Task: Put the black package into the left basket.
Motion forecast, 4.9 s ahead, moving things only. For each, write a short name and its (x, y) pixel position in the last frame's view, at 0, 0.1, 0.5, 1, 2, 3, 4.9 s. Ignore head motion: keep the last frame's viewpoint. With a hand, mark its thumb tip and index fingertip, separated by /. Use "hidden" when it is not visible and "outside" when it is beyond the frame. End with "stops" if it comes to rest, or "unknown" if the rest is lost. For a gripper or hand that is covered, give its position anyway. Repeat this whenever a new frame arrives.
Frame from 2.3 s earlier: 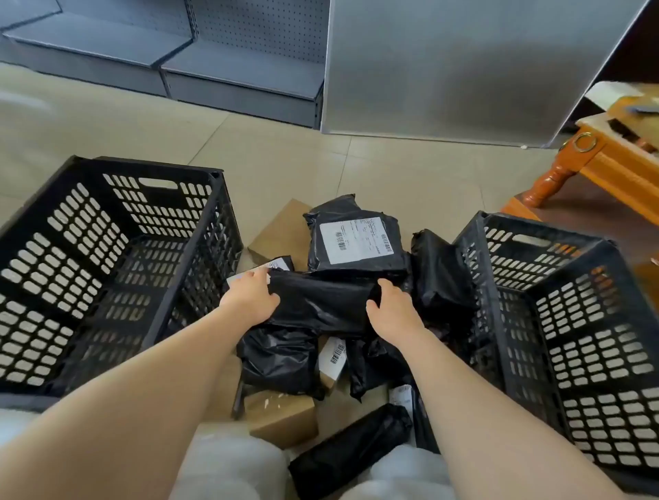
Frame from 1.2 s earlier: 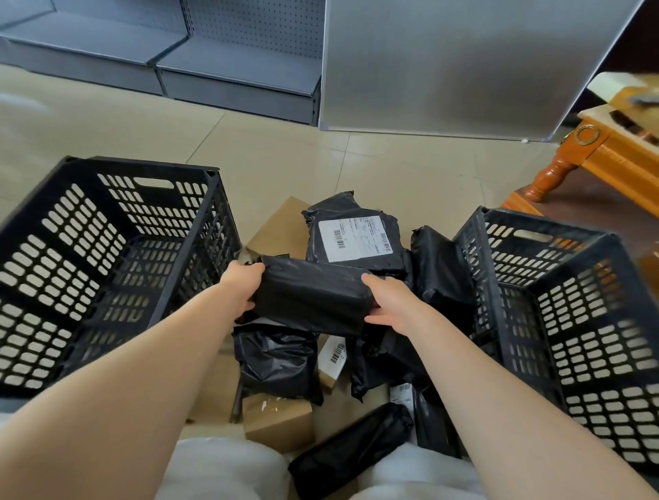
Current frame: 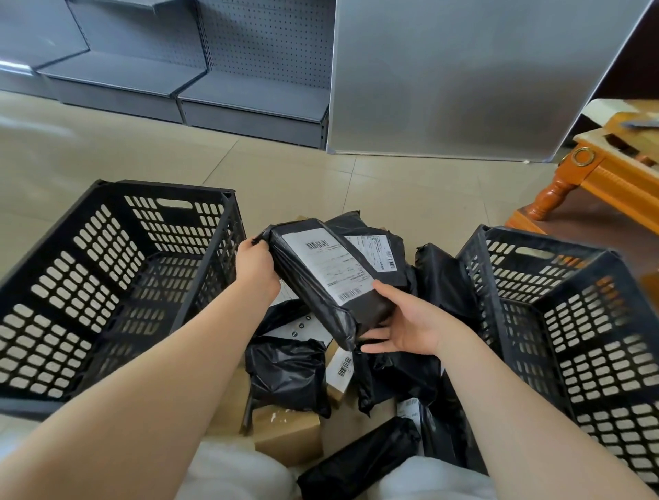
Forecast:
long black package with white label: (326, 276) (325, 276) (352, 286) (345, 329) (231, 247) (154, 274) (186, 311)
left hand: (265, 249)/(274, 237) (265, 249)/(275, 238) (286, 249)/(287, 251) (341, 307)/(338, 292) (204, 242)/(215, 260) (125, 269)/(130, 276) (180, 320)/(156, 309)
right hand: (369, 288)/(358, 296) (366, 292)/(361, 289) (395, 259)/(391, 266) (371, 276)/(369, 269) (314, 265)/(315, 268) (162, 325)/(195, 294) (122, 384)/(166, 331)

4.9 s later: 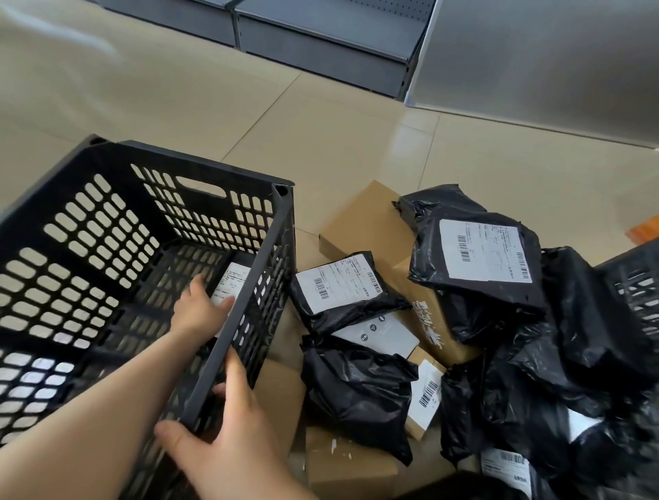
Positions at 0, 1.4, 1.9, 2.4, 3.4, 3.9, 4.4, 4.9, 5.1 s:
long black package with white label: (233, 286) hidden hidden hidden hidden hidden (218, 308) stops
small black package with white label: (342, 290) (342, 290) (342, 290) (347, 300) (413, 338) (398, 351) (390, 325) (355, 285) (322, 242)
left hand: (226, 297)/(197, 277) (363, 326)/(362, 299) (352, 342)/(353, 302) (334, 321)/(334, 318) (429, 352)/(426, 353) (389, 315)/(371, 295) (384, 325)/(376, 311) (310, 289)/(316, 269) (265, 258)/(278, 243)
right hand: (152, 419)/(218, 333) (425, 375)/(424, 335) (427, 386)/(418, 351) (416, 392)/(406, 358) (426, 325)/(423, 333) (441, 347)/(433, 328) (436, 328)/(427, 311) (419, 302)/(409, 297) (408, 261)/(396, 264)

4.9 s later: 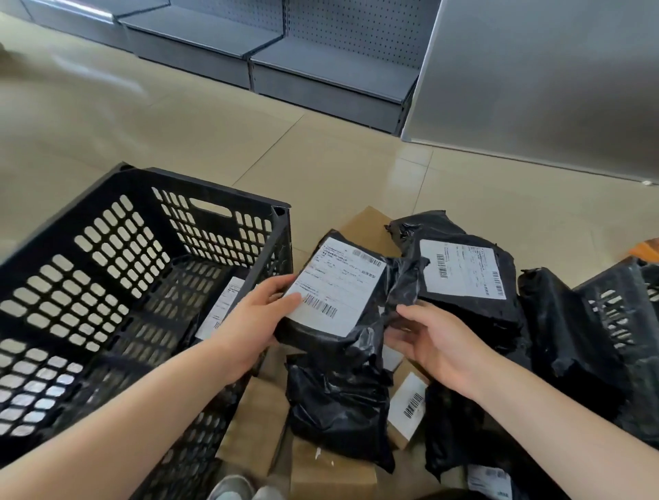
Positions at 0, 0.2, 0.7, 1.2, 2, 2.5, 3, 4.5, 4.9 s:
small black package with white label: (340, 294) (305, 253) (193, 263) (170, 294) (179, 298) (180, 295) (182, 288) (192, 299) (192, 299)
left hand: (298, 293)/(305, 277) (260, 264)/(272, 253) (153, 289)/(163, 275) (133, 303)/(141, 291) (161, 308)/(158, 299) (169, 320)/(151, 317) (169, 313)/(147, 305) (325, 365)/(332, 329) (328, 389)/(333, 358)
right hand: (396, 309)/(388, 305) (385, 271)/(376, 275) (260, 262)/(283, 256) (223, 303)/(248, 283) (229, 304)/(239, 281) (227, 305)/(235, 282) (226, 305)/(234, 284) (417, 367)/(433, 332) (416, 383)/(426, 349)

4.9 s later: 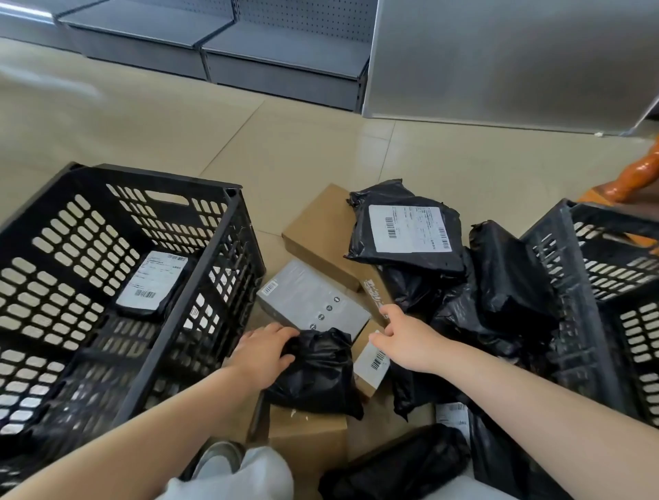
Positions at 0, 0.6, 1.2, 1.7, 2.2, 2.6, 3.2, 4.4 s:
wrinkled black package with white label: (317, 371) (338, 356) (342, 321) (335, 322) (337, 303) (319, 312) (336, 347) (277, 237)
left hand: (295, 352)/(299, 325) (301, 337)/(302, 341) (304, 312)/(292, 311) (284, 332)/(305, 315) (306, 320)/(294, 308) (292, 330)/(283, 295) (314, 333)/(309, 290) (252, 272)/(236, 246)
right hand: (368, 332)/(379, 304) (375, 327)/(380, 320) (371, 307)/(359, 342) (369, 297)/(355, 303) (371, 308)/(357, 296) (369, 301)/(393, 255) (350, 362)/(351, 319) (296, 261)/(299, 256)

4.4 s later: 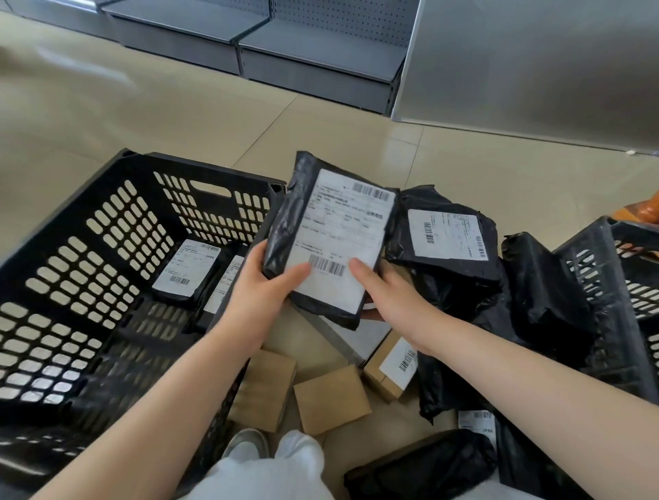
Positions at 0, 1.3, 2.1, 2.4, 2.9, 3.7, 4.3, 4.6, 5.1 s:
wrinkled black package with white label: (335, 234) (188, 351) (181, 379) (181, 380) (172, 386) stops
wide black package with white label: (446, 239) (446, 239) (446, 239) (446, 239) (446, 239) (446, 239) (447, 239) (451, 247) (434, 271)
left hand: (307, 266)/(289, 240) (164, 383)/(162, 382) (181, 376)/(167, 366) (179, 377)/(165, 368) (204, 336)/(171, 329) (367, 241)/(355, 220) (400, 255)/(395, 257) (413, 266)/(412, 268) (400, 313)/(402, 312)
right hand: (349, 259)/(347, 254) (229, 298)/(235, 265) (231, 297)/(236, 263) (230, 299)/(236, 265) (313, 285)/(322, 251) (471, 293)/(487, 277) (462, 301)/(473, 288) (460, 278)/(449, 292) (444, 279)/(436, 283)

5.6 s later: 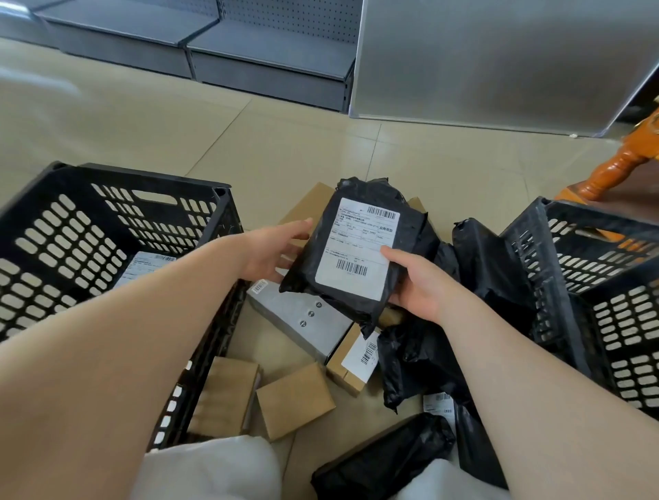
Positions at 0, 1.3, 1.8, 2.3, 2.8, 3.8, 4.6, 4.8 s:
wide black package with white label: (359, 250) (107, 282) (55, 359) (78, 378) (92, 378) (84, 388) hidden hidden
left hand: (315, 223)/(317, 245) (67, 304)/(81, 295) (5, 370)/(13, 359) (49, 384)/(41, 377) (97, 399)/(56, 375) (114, 307)/(105, 293) (267, 232)/(260, 213) (303, 245)/(296, 227)
right hand: (380, 251)/(370, 247) (189, 286)/(216, 265) (157, 325)/(195, 301) (156, 328)/(191, 307) (152, 327)/(187, 305) (210, 284)/(251, 266) (401, 309)/(403, 306) (403, 300)/(406, 298)

